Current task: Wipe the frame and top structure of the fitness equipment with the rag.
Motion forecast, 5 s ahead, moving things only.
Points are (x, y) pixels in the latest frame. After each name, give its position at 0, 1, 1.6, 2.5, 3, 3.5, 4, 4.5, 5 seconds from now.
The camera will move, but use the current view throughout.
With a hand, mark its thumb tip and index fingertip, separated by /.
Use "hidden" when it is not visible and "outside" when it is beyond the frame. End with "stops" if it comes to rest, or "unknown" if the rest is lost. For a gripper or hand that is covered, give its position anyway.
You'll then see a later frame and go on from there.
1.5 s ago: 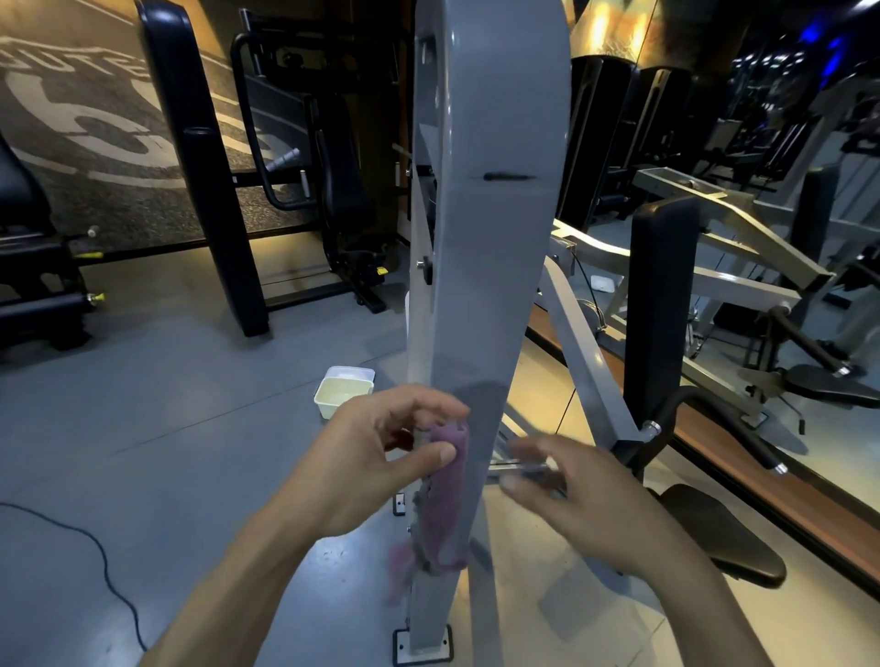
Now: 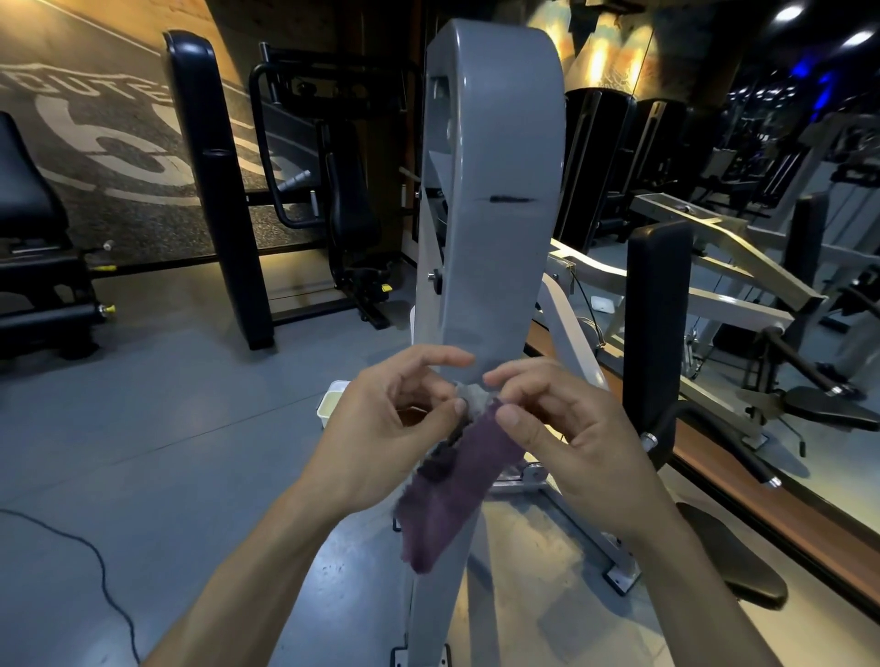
purple cleaning rag: (457, 481) (465, 471) (522, 415) (493, 443) (475, 455) (448, 480) (435, 510) (436, 488) (427, 489)
left hand: (458, 404)/(469, 366) (464, 386)/(470, 337) (464, 467)/(454, 477) (407, 409)/(420, 412) (389, 391)/(394, 414) (395, 405)/(372, 433) (441, 447)/(411, 486) (444, 431)/(432, 475) (440, 450)/(421, 472)
right hand: (502, 406)/(500, 411) (466, 362)/(477, 363) (577, 302)/(588, 281) (599, 398)/(609, 381) (578, 463)/(574, 442) (541, 497)/(538, 483) (454, 455)/(476, 437) (465, 436)/(481, 402) (444, 455)/(446, 417)

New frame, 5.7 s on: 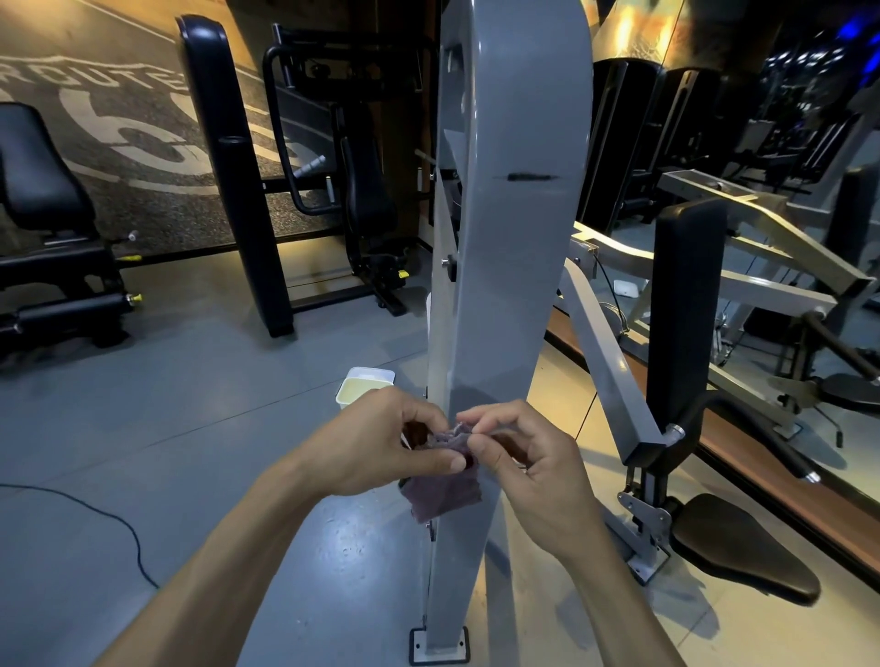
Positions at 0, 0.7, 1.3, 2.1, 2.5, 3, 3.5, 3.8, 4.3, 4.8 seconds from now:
purple cleaning rag: (443, 484) (474, 444) (454, 450) (487, 457) (472, 456) (558, 251) (491, 287) (462, 374) (433, 386) (441, 369)
left hand: (462, 461)/(443, 464) (455, 449)/(464, 427) (461, 399)/(448, 404) (464, 443)/(473, 436) (429, 452)/(452, 460) (398, 411)/(414, 416) (400, 400)/(413, 403) (387, 407)/(398, 410) (388, 411)/(399, 415) (388, 421)/(401, 421)
right hand: (474, 437)/(474, 437) (506, 393)/(503, 395) (466, 430)/(446, 436) (510, 443)/(489, 432) (480, 458)/(467, 435) (538, 248)/(566, 234) (490, 288)/(504, 276) (462, 378)/(466, 359) (438, 395)/(438, 375) (445, 375)/(451, 359)

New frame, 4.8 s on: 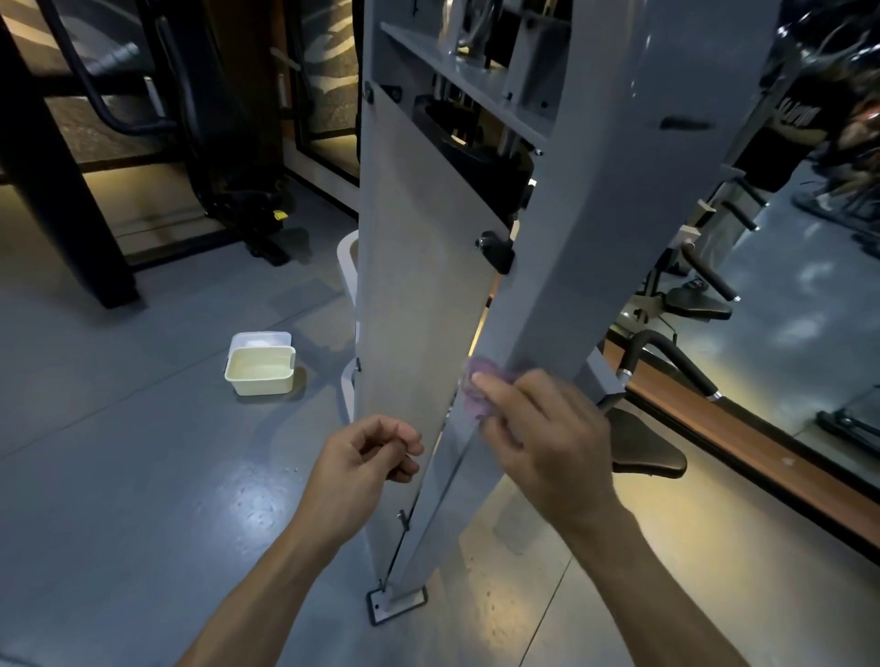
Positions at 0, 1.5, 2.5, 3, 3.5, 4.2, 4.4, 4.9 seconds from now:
purple cleaning rag: (480, 385) (515, 386) (569, 352) (573, 365) (549, 405) (532, 433) (517, 450) (528, 442)
left hand: (391, 448)/(411, 447) (449, 426)/(476, 404) (466, 433)/(494, 380) (457, 435)/(484, 380) (451, 449)/(483, 399) (440, 464)/(445, 426) (441, 466)/(444, 429) (448, 470)/(452, 444)
right hand: (487, 394)/(490, 370) (539, 375)/(520, 374) (587, 364)/(573, 341) (583, 373)/(578, 350) (570, 419)/(551, 398) (535, 438)/(534, 425) (518, 453)/(518, 441) (523, 443)/(524, 437)

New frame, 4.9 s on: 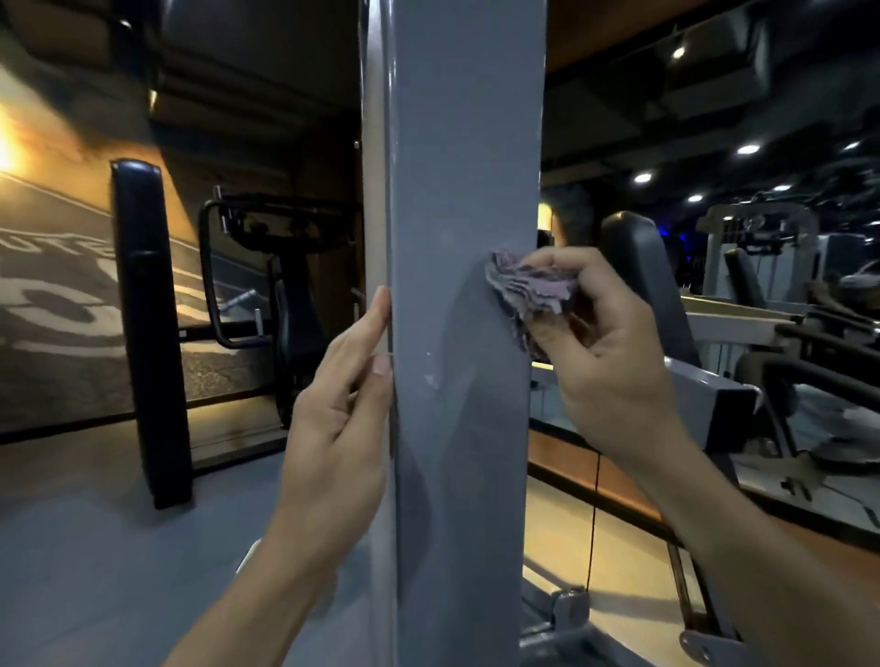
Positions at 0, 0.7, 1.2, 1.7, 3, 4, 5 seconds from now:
purple cleaning rag: (528, 292) (411, 239) (364, 257) (344, 366) (343, 339) (379, 545) (449, 554)
left hand: (386, 358)/(386, 291) (385, 379)/(384, 314) (359, 395)/(342, 334) (347, 432)/(363, 396) (324, 455)/(356, 431) (354, 476)/(385, 423) (367, 470)/(382, 411)
right hand: (523, 305)/(515, 273) (431, 239)/(416, 223) (356, 261)/(346, 253) (345, 365)/(357, 354) (358, 333)/(343, 321) (418, 543)/(390, 533) (483, 560)/(461, 528)

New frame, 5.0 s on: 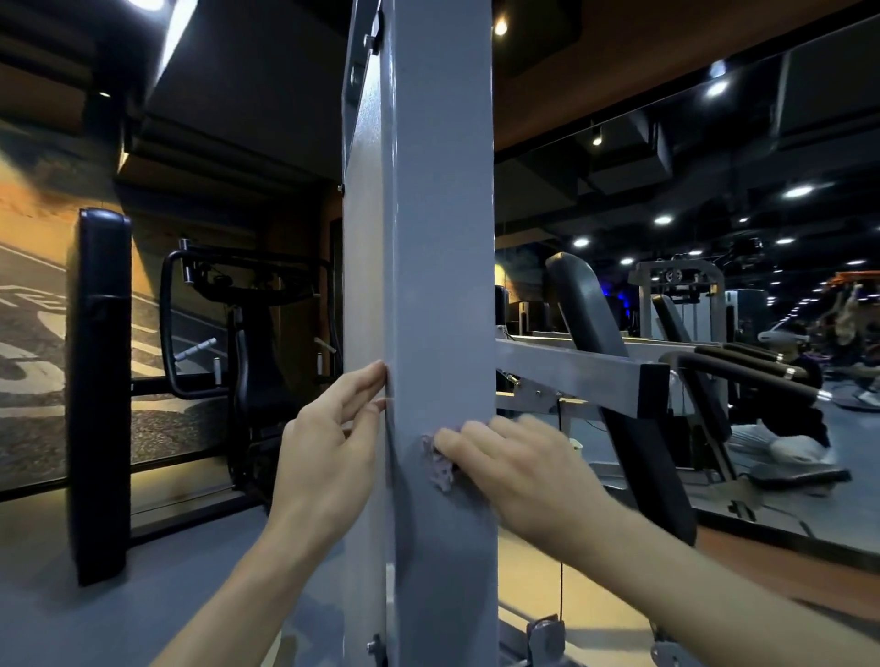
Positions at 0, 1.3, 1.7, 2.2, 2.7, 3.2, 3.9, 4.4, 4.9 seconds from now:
purple cleaning rag: (439, 462) (476, 330) (467, 403) (472, 499) (426, 396) (360, 432) (357, 380) (348, 452) (338, 585)
left hand: (369, 403)/(382, 354) (380, 400)/(388, 354) (378, 403)/(385, 356) (373, 412)/(383, 364) (362, 459)/(381, 411) (320, 525)/(348, 485) (318, 540)/(348, 496) (323, 589)/(355, 538) (328, 633)/(364, 580)
right hand: (466, 462)/(447, 443) (491, 335)/(480, 316) (477, 394)/(471, 381) (486, 502)/(468, 493) (425, 384)/(429, 374) (361, 426)/(380, 413) (359, 369)/(382, 360) (365, 447)/(392, 437) (385, 566)/(380, 574)

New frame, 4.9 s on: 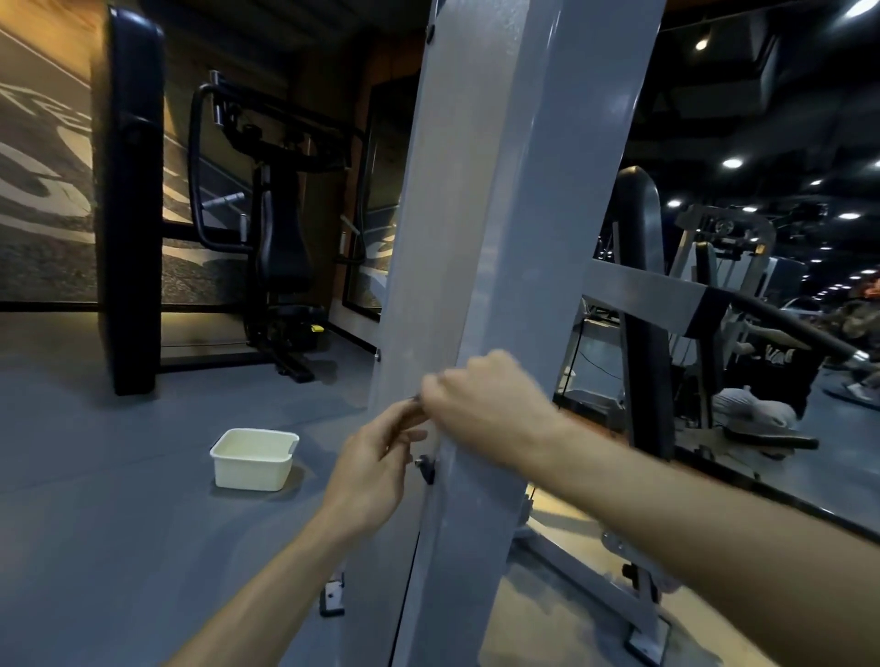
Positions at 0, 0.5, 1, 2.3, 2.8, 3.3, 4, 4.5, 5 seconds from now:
purple cleaning rag: (417, 403) (450, 397) (446, 464) (553, 356) (555, 386) (553, 411) (560, 398) (553, 403) (508, 509)
left hand: (394, 441)/(433, 407) (408, 431)/(446, 397) (405, 435)/(437, 393) (405, 447)/(448, 403) (411, 439)/(449, 403) (411, 443)/(450, 407) (415, 445)/(451, 407) (414, 460)/(449, 405) (418, 464)/(446, 403)
right hand: (457, 398)/(454, 402) (472, 408)/(463, 399) (469, 487)/(449, 470) (566, 365)/(557, 342) (561, 392)/(555, 372) (556, 403)/(553, 398) (568, 380)/(560, 382) (557, 396)/(556, 388) (521, 516)/(511, 496)

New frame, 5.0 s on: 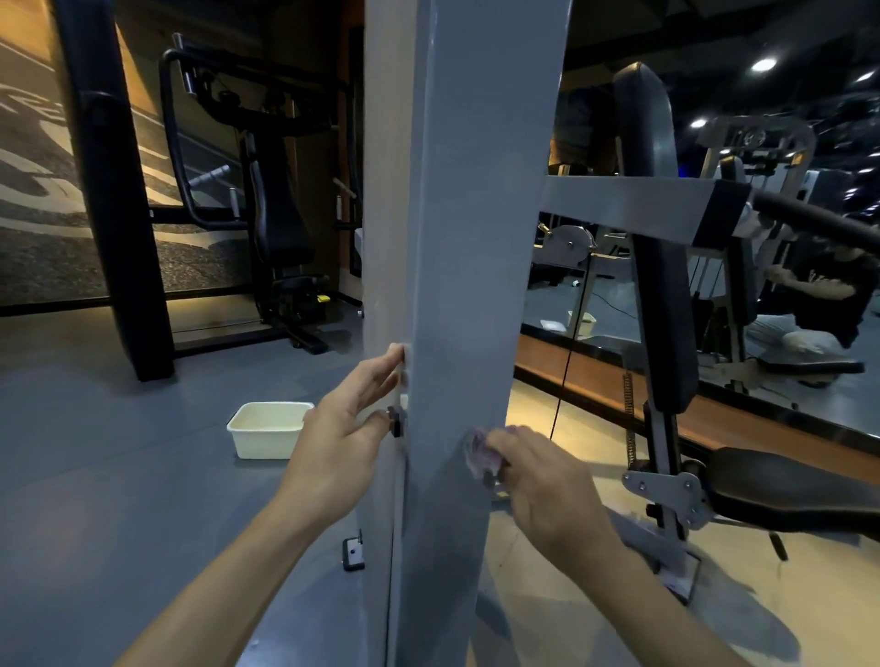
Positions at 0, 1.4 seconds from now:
purple cleaning rag: (481, 457) (438, 486)
right hand: (496, 464)/(485, 443) (454, 506)/(441, 479)

